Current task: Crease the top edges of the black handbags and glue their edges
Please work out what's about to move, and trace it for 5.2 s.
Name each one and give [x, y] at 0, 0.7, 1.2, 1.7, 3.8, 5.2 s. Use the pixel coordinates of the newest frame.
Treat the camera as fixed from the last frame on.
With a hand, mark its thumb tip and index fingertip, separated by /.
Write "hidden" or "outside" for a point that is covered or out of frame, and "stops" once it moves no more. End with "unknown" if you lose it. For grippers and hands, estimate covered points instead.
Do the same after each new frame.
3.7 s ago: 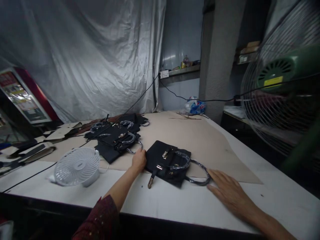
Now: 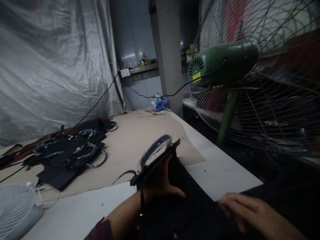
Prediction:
black handbag with plastic-wrapped handles: [173, 197] [162, 185] [148, 183] [142, 184] [143, 180] [139, 171]
left hand: [182, 200]/[170, 155] [157, 164]/[161, 151] unknown
right hand: [223, 200]/[216, 209] [179, 169]/[183, 175] [161, 150]/[158, 154] [165, 175]/[162, 173] [154, 162]/[153, 162] [137, 170]/[139, 181]

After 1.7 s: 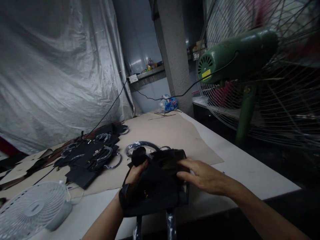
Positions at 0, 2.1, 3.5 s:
black handbag with plastic-wrapped handles: [158, 183] [158, 180] [154, 171]
left hand: [148, 159]/[153, 161] [144, 181]/[148, 177] [160, 166]/[153, 158]
right hand: [181, 175]/[177, 173] [168, 162]/[167, 162] [153, 170]/[155, 180]

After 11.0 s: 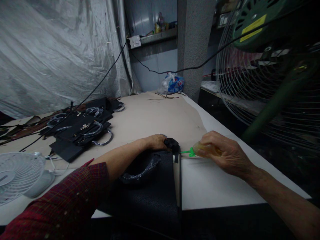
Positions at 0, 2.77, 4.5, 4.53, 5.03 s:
glue bottle with green nozzle: [206, 150] [206, 150] [210, 158] stops
right hand: [201, 151]/[202, 149] [201, 152]/[202, 149] [205, 157]/[205, 154] stops

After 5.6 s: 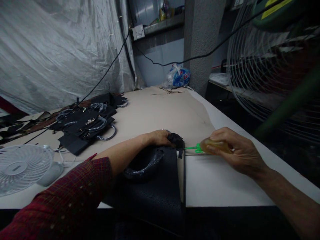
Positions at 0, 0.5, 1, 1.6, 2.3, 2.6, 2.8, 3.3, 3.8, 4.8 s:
glue bottle with green nozzle: [215, 147] [220, 149] [220, 166] [222, 174] [222, 182] [225, 192] [228, 195] [228, 196] [230, 199] [232, 207]
right hand: [211, 148]/[212, 144] [213, 151]/[216, 145] [215, 166]/[214, 161] [220, 173]/[216, 168] [221, 182]/[216, 176] [224, 192]/[214, 184] [225, 198]/[217, 189] [225, 202]/[216, 192] [226, 204]/[220, 194] [223, 200]/[224, 199]

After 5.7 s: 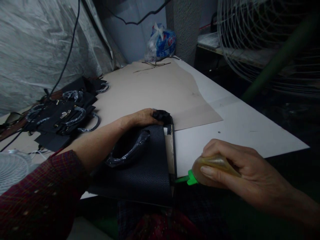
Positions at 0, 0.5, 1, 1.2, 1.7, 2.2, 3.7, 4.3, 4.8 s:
black handbag with plastic-wrapped handles: [137, 164] [129, 157] [130, 147] [131, 157] [134, 166] [133, 171] [133, 166] stops
glue bottle with green nozzle: [215, 171] [291, 163] [298, 158] [258, 158] [213, 147] [212, 139] [210, 140] [215, 141] [209, 140]
left hand: [162, 125]/[163, 124] [149, 117]/[152, 111] [137, 115]/[137, 105] [134, 129]/[134, 120] [136, 140]/[139, 138] [134, 149]/[137, 149] [137, 140]/[138, 137] stops
right hand: [207, 166]/[208, 166] [274, 154]/[277, 140] [287, 146]/[292, 136] [250, 152]/[252, 143] [205, 147]/[205, 142] [205, 137]/[208, 134] [205, 141]/[205, 134] stops

